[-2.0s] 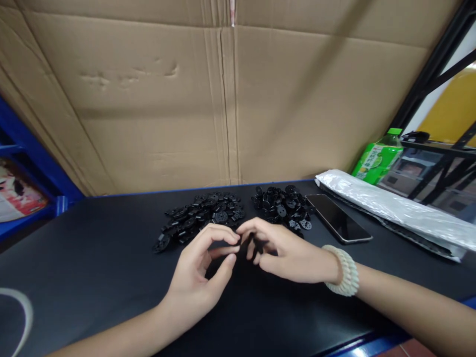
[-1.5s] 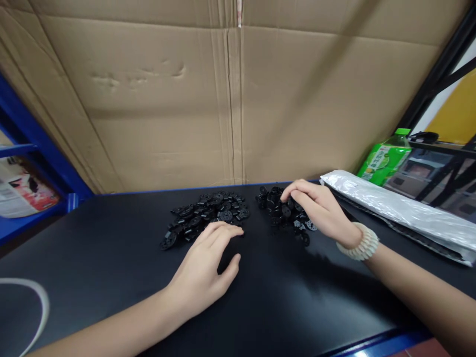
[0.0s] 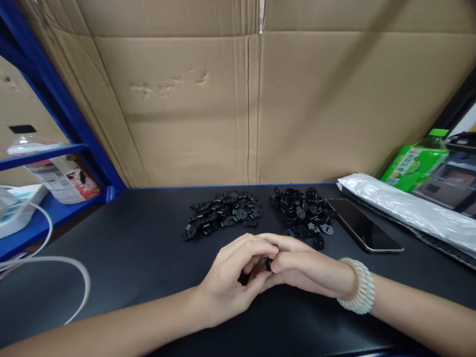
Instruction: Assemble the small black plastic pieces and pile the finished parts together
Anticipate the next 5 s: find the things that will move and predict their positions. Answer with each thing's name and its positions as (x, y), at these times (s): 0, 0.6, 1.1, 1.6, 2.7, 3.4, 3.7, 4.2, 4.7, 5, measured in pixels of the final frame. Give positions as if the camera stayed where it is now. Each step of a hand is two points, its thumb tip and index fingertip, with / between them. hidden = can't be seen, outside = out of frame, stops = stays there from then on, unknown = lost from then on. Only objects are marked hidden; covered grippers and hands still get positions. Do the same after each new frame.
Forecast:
black plastic clip: (269, 264) (272, 267) (269, 271) (268, 275) hidden hidden hidden hidden hidden hidden
black plastic clip: hidden hidden hidden hidden hidden hidden (251, 256) (254, 255) (260, 252) (269, 262)
left hand: (264, 268)/(277, 255) (276, 275)/(282, 266) (274, 283)/(278, 274) (270, 288)/(275, 278) (255, 260)/(265, 255) (260, 268)/(264, 246) (259, 261)/(258, 242) (257, 261)/(266, 251) (262, 257)/(269, 250) (268, 266)/(276, 259)
right hand: (273, 274)/(252, 254) (286, 283)/(255, 254) (285, 287)/(259, 261) (281, 290)/(262, 266) (308, 201)/(295, 179) (303, 202)/(296, 205) (294, 213)/(303, 222) (289, 239)/(300, 253) (271, 245)/(273, 247) (279, 272)/(251, 239)

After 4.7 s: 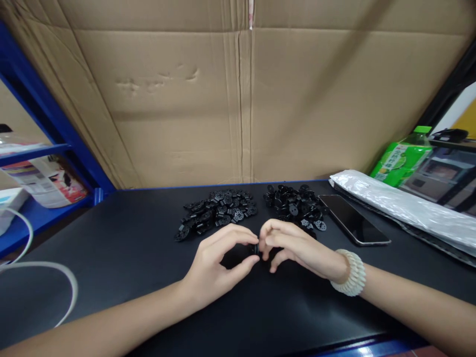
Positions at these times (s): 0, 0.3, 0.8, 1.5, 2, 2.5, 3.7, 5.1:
black plastic clip: (253, 250) (262, 259) (262, 270) (258, 272) (264, 268) (256, 243) hidden hidden
left hand: (255, 255)/(262, 247) (261, 263)/(269, 256) (269, 278)/(278, 272) (259, 279)/(270, 278) (252, 263)/(264, 259) (240, 239)/(247, 233) (252, 268)/(259, 249) (260, 269)/(272, 268)
right hand: (264, 242)/(266, 244) (272, 268)/(243, 237) (272, 281)/(237, 252) (267, 284)/(231, 243) (268, 280)/(234, 233) (267, 254)/(251, 223) (291, 218)/(273, 215) (272, 272)/(254, 255)

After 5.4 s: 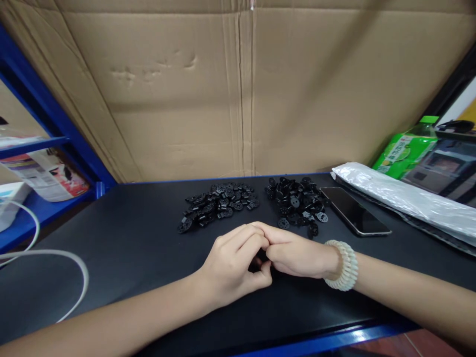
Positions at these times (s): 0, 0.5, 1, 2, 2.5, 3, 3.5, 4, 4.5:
black plastic clip: (262, 256) (260, 236) (261, 230) hidden hidden hidden hidden hidden hidden
black plastic clip: hidden hidden hidden hidden (251, 238) (263, 242) (265, 247) (259, 254) (258, 256)
left hand: (261, 256)/(270, 257) (248, 236)/(255, 222) (247, 233)/(253, 212) (250, 267)/(257, 232) (254, 245)/(263, 222) (264, 250)/(272, 237) (266, 252)/(277, 243) (260, 258)/(271, 252) (249, 254)/(255, 254)
right hand: (271, 262)/(252, 246) (267, 251)/(249, 226) (270, 239)/(255, 223) (264, 240)/(280, 268) (266, 230)/(277, 256) (270, 251)/(248, 226) (273, 256)/(245, 238) (268, 263)/(239, 243) (262, 266)/(236, 251)

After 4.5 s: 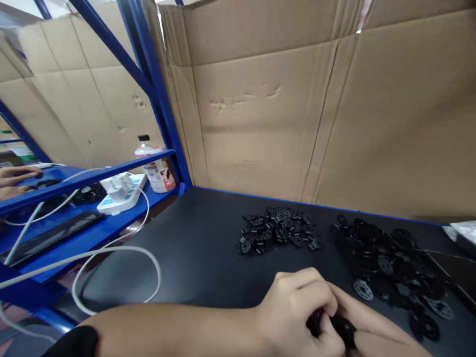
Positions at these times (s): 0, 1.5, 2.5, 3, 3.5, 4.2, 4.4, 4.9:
black plastic clip: hidden hidden (346, 298) (352, 307) (348, 309) (346, 314) (347, 315) (349, 296)
left hand: (329, 321)/(340, 327) (327, 315)/(332, 277) (353, 316)/(358, 296) (360, 324)/(370, 312) (356, 324)/(364, 317) (343, 326)/(360, 325) (340, 322)/(359, 323) (333, 294)/(340, 288)
right hand: (345, 345)/(306, 304) (366, 314)/(334, 279) (360, 316)/(335, 276) (368, 330)/(330, 282) (361, 331)/(327, 292) (364, 336)/(334, 300) (362, 338)/(335, 299) (384, 333)/(333, 262)

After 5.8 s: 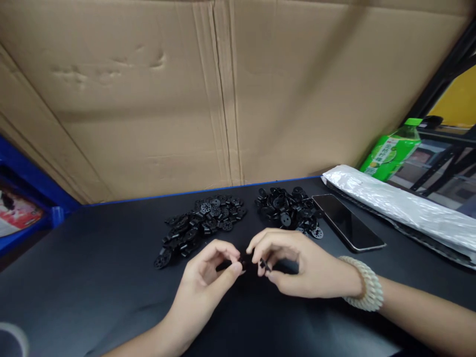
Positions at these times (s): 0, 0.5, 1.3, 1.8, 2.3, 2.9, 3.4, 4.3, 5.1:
black plastic clip: hidden hidden hidden hidden hidden hidden (265, 295) (259, 277) hidden
pile of small black plastic pieces: (201, 226) (201, 226) (203, 226) (218, 224) stops
left hand: (240, 261)/(238, 258) (241, 269)/(246, 284) (190, 270)/(178, 214) (231, 263)/(197, 214) (204, 277)/(202, 255) (251, 331)/(253, 315) (272, 305)/(276, 289) (245, 274)/(252, 263) (265, 332)/(279, 301)
right hand: (276, 271)/(258, 260) (305, 208)/(281, 195) (283, 260)/(261, 266) (281, 263)/(260, 270) (289, 262)/(270, 268) (277, 268)/(263, 262) (279, 311)/(247, 291) (278, 294)/(248, 267) (297, 208)/(295, 221)

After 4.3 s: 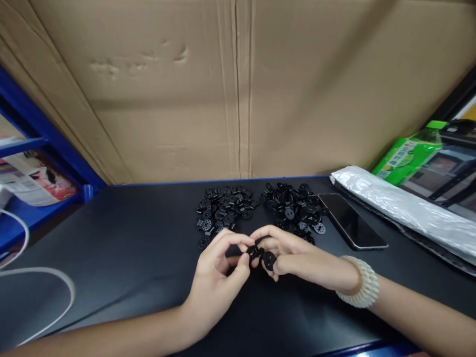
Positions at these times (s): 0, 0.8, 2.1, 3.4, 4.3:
black plastic clip: hidden hidden (262, 265) (262, 273) (291, 208)
left hand: (248, 254)/(255, 244) (263, 304)/(277, 280) (270, 280)/(270, 261) (267, 279)/(272, 274) (252, 270)/(268, 273)
right hand: (277, 273)/(251, 248) (301, 200)/(298, 212) (268, 268)/(249, 241) (269, 282)/(232, 243) (297, 219)/(283, 198)

